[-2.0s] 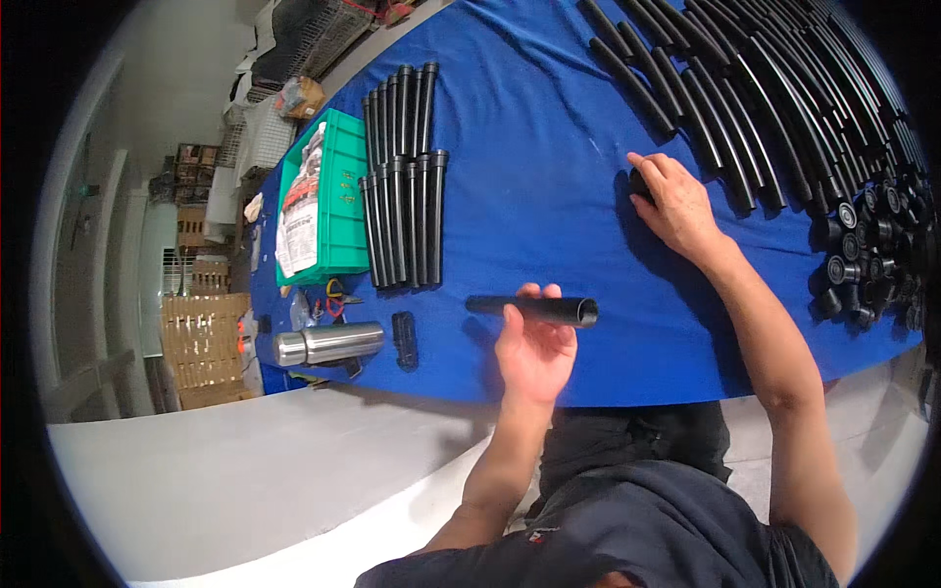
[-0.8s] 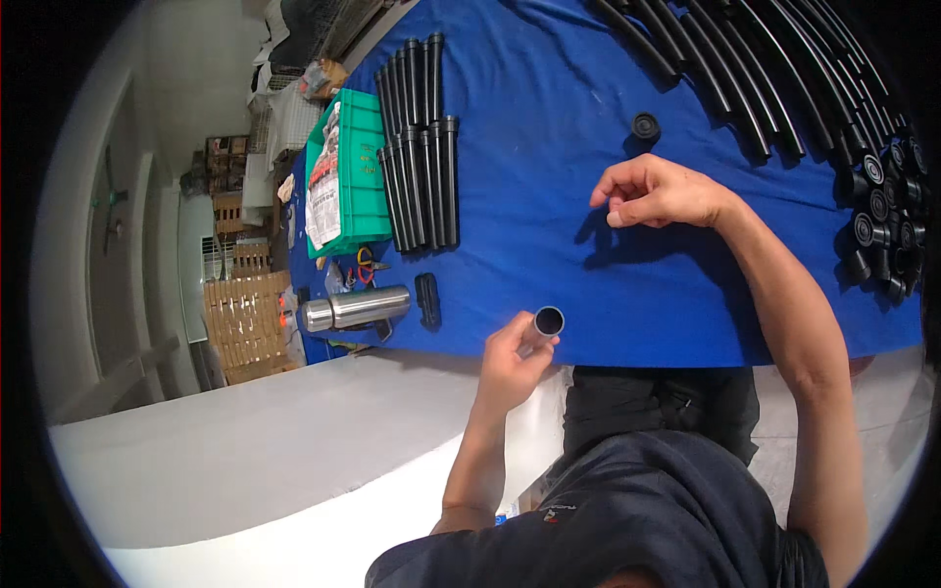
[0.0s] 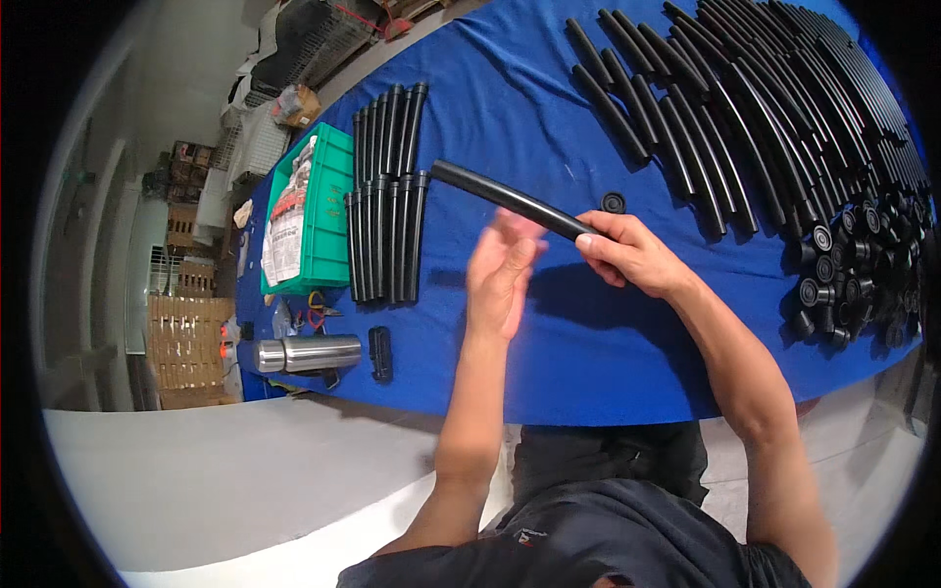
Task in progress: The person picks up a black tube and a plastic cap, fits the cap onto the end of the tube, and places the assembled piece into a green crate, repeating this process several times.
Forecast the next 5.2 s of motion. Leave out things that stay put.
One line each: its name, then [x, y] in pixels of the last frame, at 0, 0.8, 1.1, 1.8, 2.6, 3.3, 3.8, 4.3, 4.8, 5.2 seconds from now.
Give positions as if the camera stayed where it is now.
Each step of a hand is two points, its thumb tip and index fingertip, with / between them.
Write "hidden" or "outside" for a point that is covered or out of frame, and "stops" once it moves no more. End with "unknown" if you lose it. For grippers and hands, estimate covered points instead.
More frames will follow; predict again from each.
black plastic tube: [515, 200] [510, 209] [517, 208] [523, 203] [524, 196] [537, 206] [539, 207] [544, 203] [540, 205] [552, 197]
black plastic cap: [613, 204] [625, 202] [614, 201] [620, 207] [620, 209] [626, 237] [624, 233] [623, 225] [622, 236] [639, 218]
left hand: [528, 240]/[509, 203] [529, 203]/[535, 190] [548, 202]/[553, 188] [563, 202]/[565, 191] [566, 195]/[570, 188] [492, 176]/[518, 188] [499, 175]/[522, 190] [513, 170]/[538, 174] [515, 170]/[541, 171] [526, 161]/[557, 166]
right hand: [578, 237]/[572, 249] [621, 219]/[621, 189] [613, 211]/[610, 193] [614, 220]/[611, 197] [612, 221]/[614, 198] [605, 247]/[609, 215] [606, 239]/[609, 217] [613, 235]/[612, 205] [604, 243]/[606, 216] [620, 225]/[622, 198]

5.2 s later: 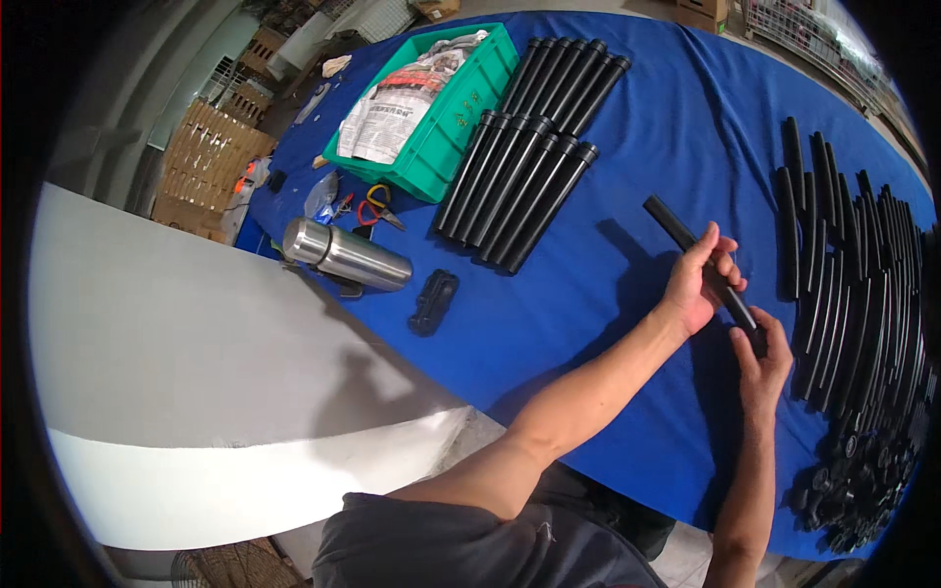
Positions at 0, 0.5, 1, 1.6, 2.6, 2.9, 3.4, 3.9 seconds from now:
black plastic cap: [759, 340] [753, 337] [757, 335] [757, 338] [749, 338] [757, 340] [745, 339] [739, 339]
left hand: [711, 222]/[730, 245] [731, 240]/[726, 261] [732, 248]/[722, 257] [719, 252]/[709, 264] [719, 248]/[716, 255] [717, 250]/[715, 253] [702, 248]/[700, 249] [696, 243]/[696, 245]
right hand: [739, 331]/[755, 311] [748, 327]/[744, 317] [745, 325]/[746, 314] [738, 328]/[741, 317] [739, 329]/[744, 315] [735, 331]/[755, 308] [722, 330]/[741, 310] [721, 331]/[734, 312]

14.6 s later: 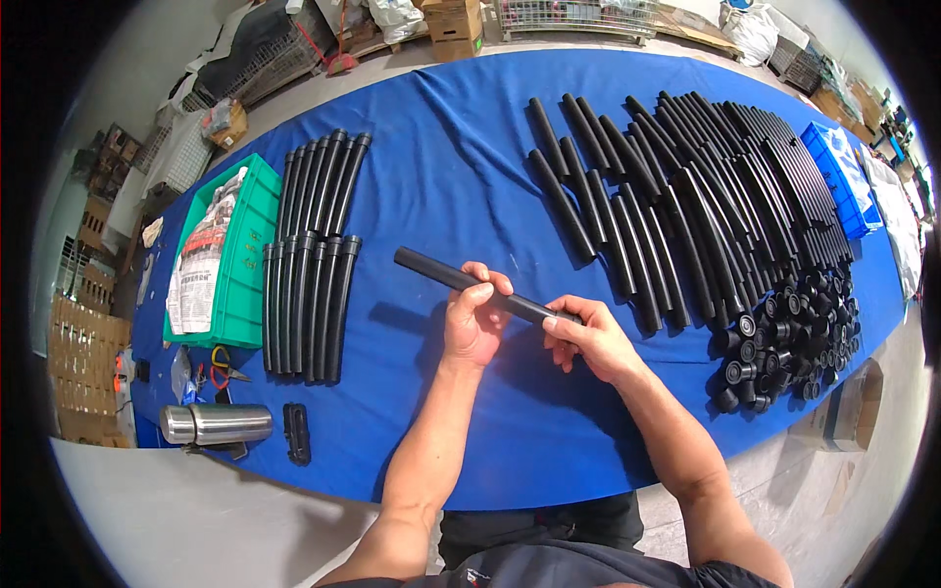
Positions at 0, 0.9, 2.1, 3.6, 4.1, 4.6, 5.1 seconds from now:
black plastic tube: [487, 293] [485, 290] [486, 292] [487, 293] [487, 294] [486, 290] [501, 277]
black plastic cap: [569, 323] [568, 320] [568, 321] [568, 319] [569, 324] [567, 323] [588, 307]
left hand: [487, 287]/[479, 275] [486, 287]/[479, 275] [484, 286]/[478, 274] [483, 284]/[476, 277] [479, 289]/[475, 277] [489, 288]/[482, 273] [435, 265]/[400, 245]
right hand: [543, 326]/[542, 314] [541, 324]/[544, 311] [543, 322]/[551, 302] [539, 327]/[547, 308] [540, 331]/[536, 315] [551, 315]/[548, 319] [573, 294]/[562, 283]

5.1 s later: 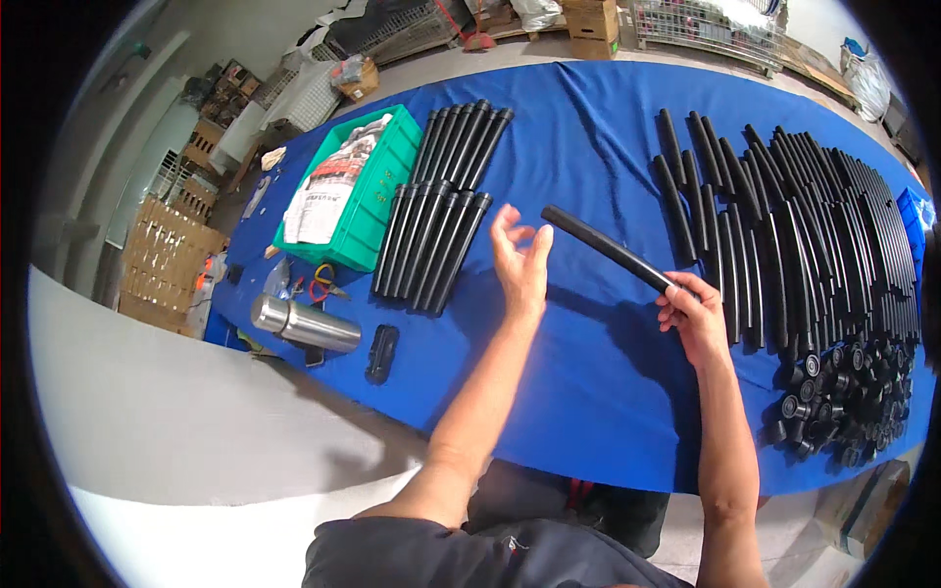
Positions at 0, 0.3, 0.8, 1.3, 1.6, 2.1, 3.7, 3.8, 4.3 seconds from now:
black plastic tube: [616, 253] [596, 291] [508, 153] [503, 151] [507, 144] [505, 154] stops
black plastic cap: [682, 297] [674, 308] [525, 106] [522, 114] [525, 115] stops
black plastic tube: [676, 209] [676, 209] [676, 209] [676, 209] [676, 209] [676, 209] [593, 274] stops
left hand: [560, 232]/[533, 208] [592, 306]/[599, 274] [523, 150]/[504, 151] [513, 153]/[496, 150] [511, 151]/[491, 145] [635, 180]/[631, 169] [596, 288]/[602, 265] stops
right hand: [671, 289]/[664, 278] [652, 303]/[644, 288] [645, 307]/[649, 274] [644, 312]/[644, 286] [641, 311]/[638, 291] [621, 319]/[620, 314] [875, 373]/[886, 386] [871, 382]/[882, 401] [875, 386]/[883, 393]

